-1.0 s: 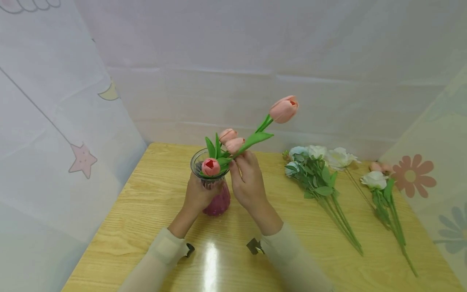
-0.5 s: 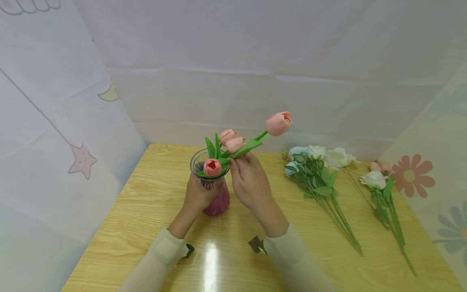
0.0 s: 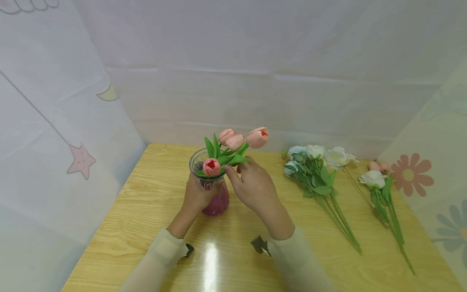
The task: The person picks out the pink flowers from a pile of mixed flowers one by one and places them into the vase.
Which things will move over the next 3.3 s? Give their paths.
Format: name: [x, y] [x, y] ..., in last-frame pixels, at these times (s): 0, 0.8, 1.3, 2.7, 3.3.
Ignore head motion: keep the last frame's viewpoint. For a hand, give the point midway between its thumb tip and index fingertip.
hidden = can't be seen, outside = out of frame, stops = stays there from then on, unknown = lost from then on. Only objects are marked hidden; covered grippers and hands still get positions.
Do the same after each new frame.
right hand: [233, 168] [236, 170] [237, 167] [287, 181] [325, 192]

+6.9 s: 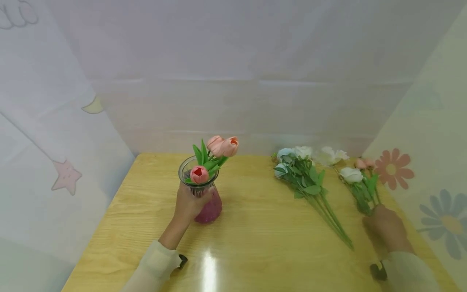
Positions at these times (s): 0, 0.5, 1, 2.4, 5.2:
white rose with leafy stem: [363, 199] [360, 196] [357, 192] [344, 192] [337, 188]

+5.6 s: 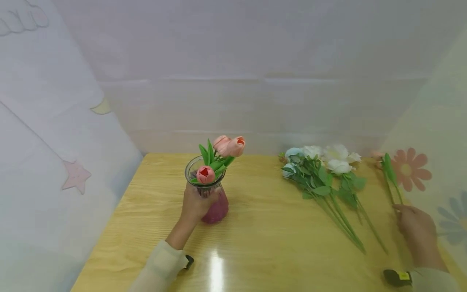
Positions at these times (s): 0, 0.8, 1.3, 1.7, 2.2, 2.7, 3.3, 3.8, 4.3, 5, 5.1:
pink tulip with green leaves: [393, 184] [403, 173] [392, 166] [386, 161] [379, 160] [373, 158] [363, 152] [345, 145] [333, 139] [313, 130] [312, 129]

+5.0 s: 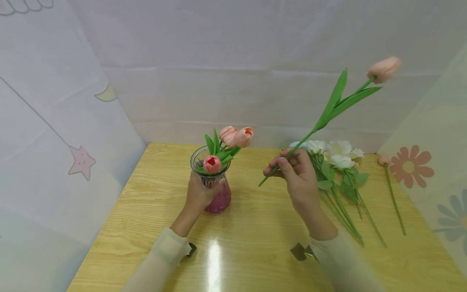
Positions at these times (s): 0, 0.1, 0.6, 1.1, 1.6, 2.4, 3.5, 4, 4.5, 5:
pink tulip with green leaves: [321, 124] [319, 123] [311, 117] [302, 119] [289, 120] [251, 125] [233, 121] [233, 137] [239, 138] [240, 145]
right hand: [286, 158] [283, 157] [272, 153] [257, 151] [244, 150] [228, 156] [223, 156] [222, 161] [220, 154] [223, 157]

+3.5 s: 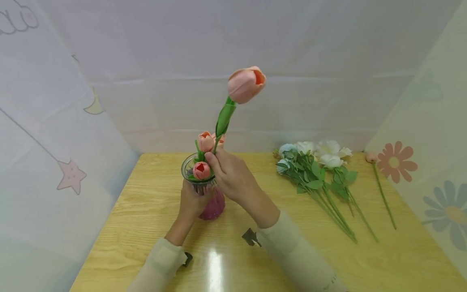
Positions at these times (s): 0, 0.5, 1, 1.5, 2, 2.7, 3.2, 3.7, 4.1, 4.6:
pink tulip with green leaves: [222, 126] [222, 141] [228, 141] [230, 148] [224, 137] [224, 142] [230, 152] [228, 158] [227, 159] [224, 161]
right hand: [213, 161] [212, 166] [210, 159] [213, 161] [212, 154] [218, 157] [216, 158] [219, 154] stops

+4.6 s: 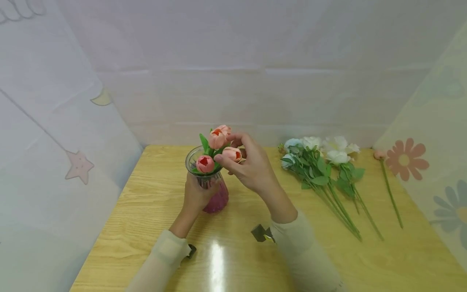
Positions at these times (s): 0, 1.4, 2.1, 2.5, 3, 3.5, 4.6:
right hand: [226, 148] [321, 169] [354, 178] [372, 187] [387, 191] [396, 195] [403, 198]

